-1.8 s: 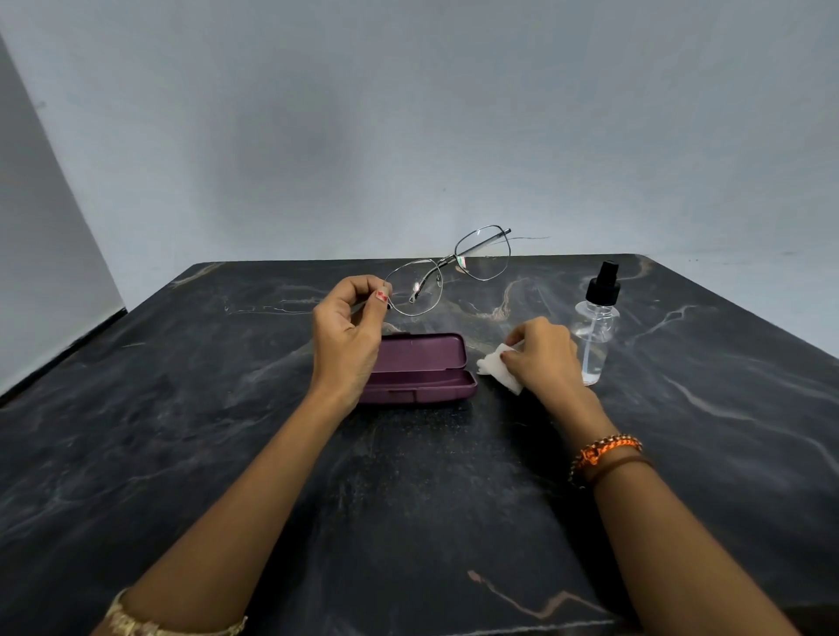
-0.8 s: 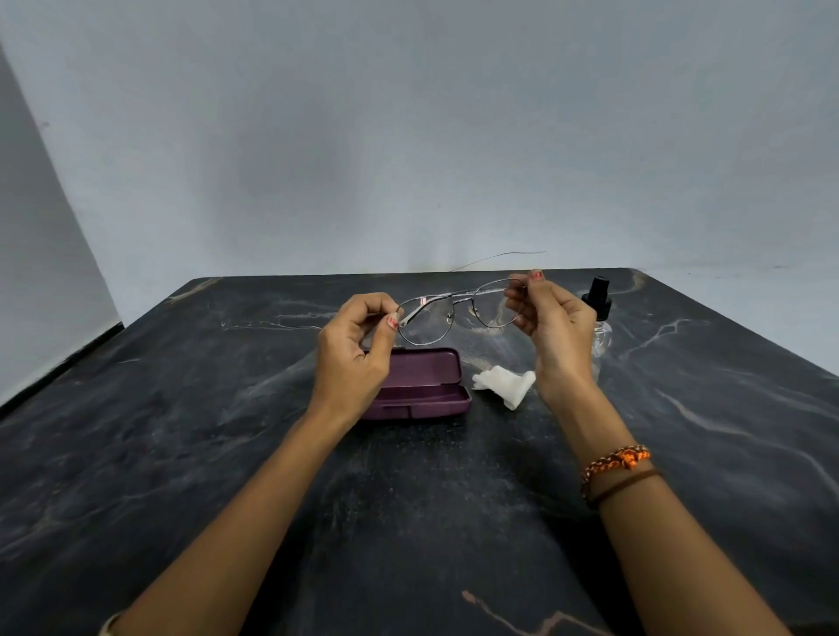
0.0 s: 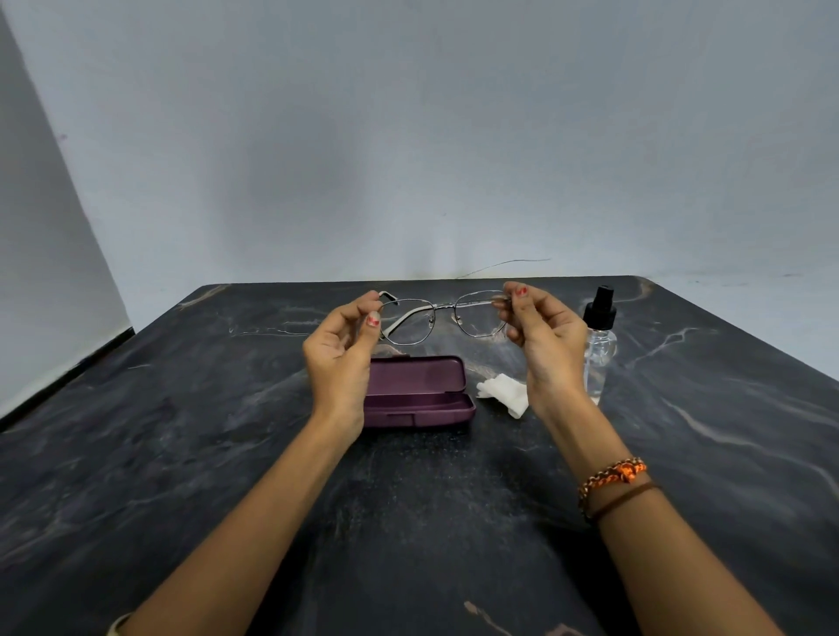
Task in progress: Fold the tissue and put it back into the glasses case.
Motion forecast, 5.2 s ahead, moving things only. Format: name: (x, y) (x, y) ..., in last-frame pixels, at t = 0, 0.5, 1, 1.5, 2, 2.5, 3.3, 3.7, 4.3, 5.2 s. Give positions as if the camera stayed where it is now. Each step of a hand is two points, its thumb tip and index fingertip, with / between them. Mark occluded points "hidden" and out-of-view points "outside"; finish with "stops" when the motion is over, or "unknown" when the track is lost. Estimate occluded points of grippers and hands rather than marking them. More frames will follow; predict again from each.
metal-framed glasses: (444, 315) (434, 318) (433, 321) (270, 363) (237, 416) (248, 430) stops
white tissue: (505, 393) (505, 393) (505, 393) (505, 393) (505, 393) (505, 393) (505, 393) (505, 393) (488, 386) (448, 342)
left hand: (379, 315)/(380, 303) (372, 316)/(371, 299) (370, 315)/(375, 305) (212, 346)/(227, 334) (200, 393)/(208, 386) (203, 419)/(211, 407) (192, 393)/(211, 373) (329, 326)/(337, 306) (366, 326)/(371, 319) (411, 323)/(427, 320)
right hand: (512, 288)/(504, 285) (497, 297)/(495, 294) (494, 303)/(492, 301) (339, 347)/(338, 352) (289, 406)/(290, 395) (298, 420)/(297, 402) (300, 373)/(306, 355) (480, 348)/(485, 344) (491, 380)/(502, 352) (466, 328)/(473, 317)

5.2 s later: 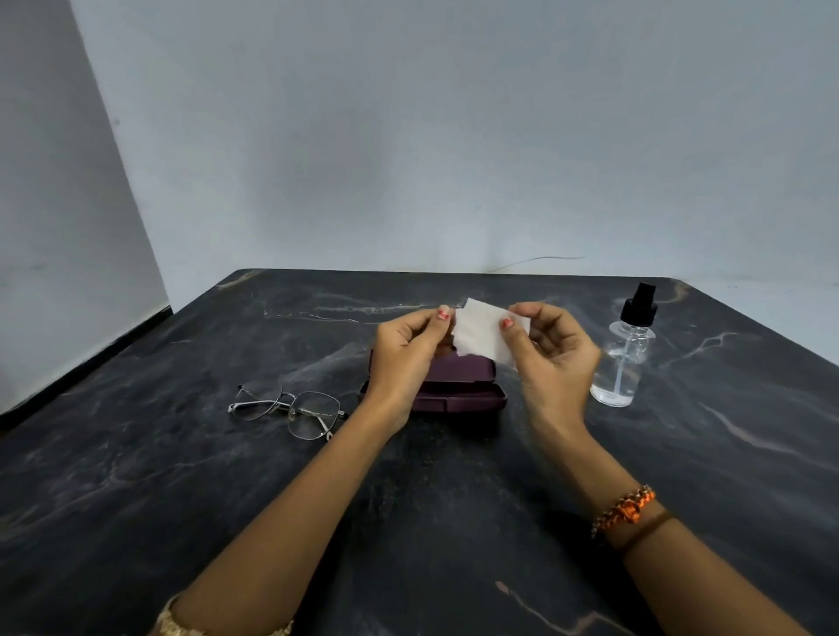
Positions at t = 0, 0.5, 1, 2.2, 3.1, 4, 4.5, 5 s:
white tissue: (485, 330) (459, 335) (464, 336) (454, 341) (439, 382) (438, 386) (437, 392) (429, 392)
left hand: (448, 310)/(465, 308) (445, 309)/(459, 325) (460, 318)/(464, 327) (419, 315)/(426, 315) (388, 360)/(386, 365) (386, 374)/(384, 376) (376, 379)/(380, 378) (376, 383)/(379, 377)
right hand: (503, 318)/(512, 307) (478, 334)/(480, 329) (476, 334)/(475, 327) (497, 327)/(490, 336) (492, 361)/(491, 362) (490, 364)/(485, 364) (481, 372)/(479, 363) (459, 382)/(459, 375)

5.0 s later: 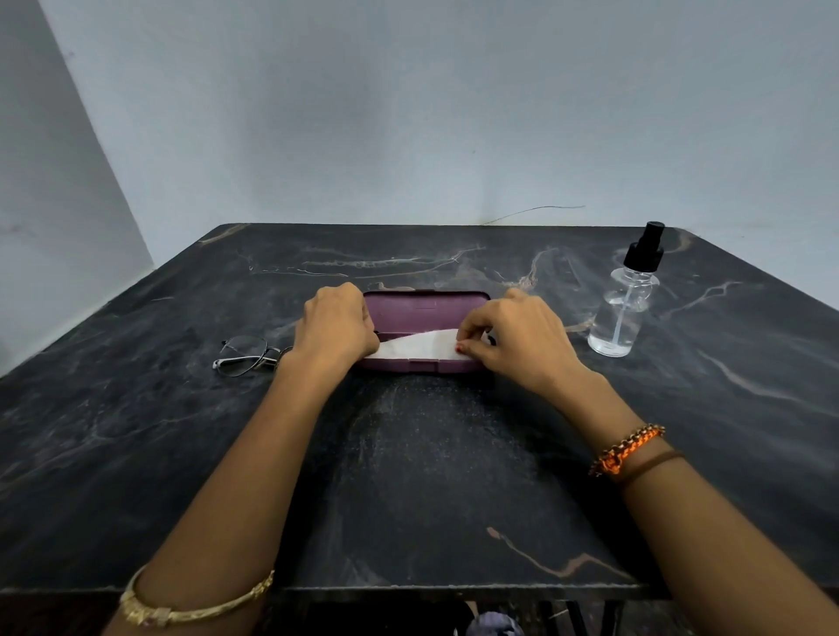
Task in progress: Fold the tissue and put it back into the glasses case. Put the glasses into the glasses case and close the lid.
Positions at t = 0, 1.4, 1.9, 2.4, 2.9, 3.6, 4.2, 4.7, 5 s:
metal-framed glasses: (265, 357) (265, 357) (265, 357) (265, 357) (264, 365) (362, 296) (426, 315) (431, 334) (429, 338)
left hand: (366, 336)/(369, 331) (382, 304)/(367, 288) (288, 265)/(286, 271) (208, 342)/(222, 318) (225, 348)/(235, 335) (304, 286)/(300, 274) (359, 314)/(343, 274) (370, 331)/(370, 318) (363, 336)/(369, 312)
right hand: (452, 333)/(452, 327) (458, 310)/(464, 313) (358, 352)/(358, 336) (336, 378)/(347, 367) (339, 370)/(348, 370) (438, 294)/(439, 296) (488, 312)/(491, 323) (487, 332)/(492, 337) (485, 338)/(491, 339)

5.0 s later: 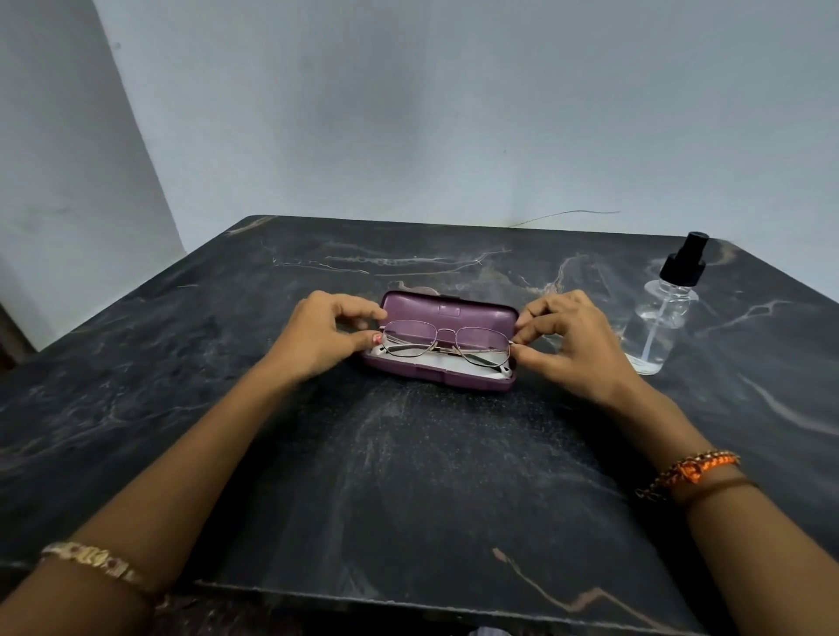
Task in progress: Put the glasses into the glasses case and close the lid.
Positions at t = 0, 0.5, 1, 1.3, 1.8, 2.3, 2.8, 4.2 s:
left hand: (379, 335)/(386, 311) (386, 361)/(392, 317) (405, 374)/(393, 271) (399, 371)/(384, 269) (402, 368)/(384, 263) (409, 363)/(381, 257) (420, 374)/(424, 295) (423, 370)/(422, 301)
right hand: (504, 345)/(510, 347) (505, 344)/(504, 339) (498, 357)/(495, 348) (499, 347)/(501, 346) (471, 393)/(507, 277) (471, 390)/(476, 307) (460, 385)/(452, 319) (450, 379)/(459, 304)

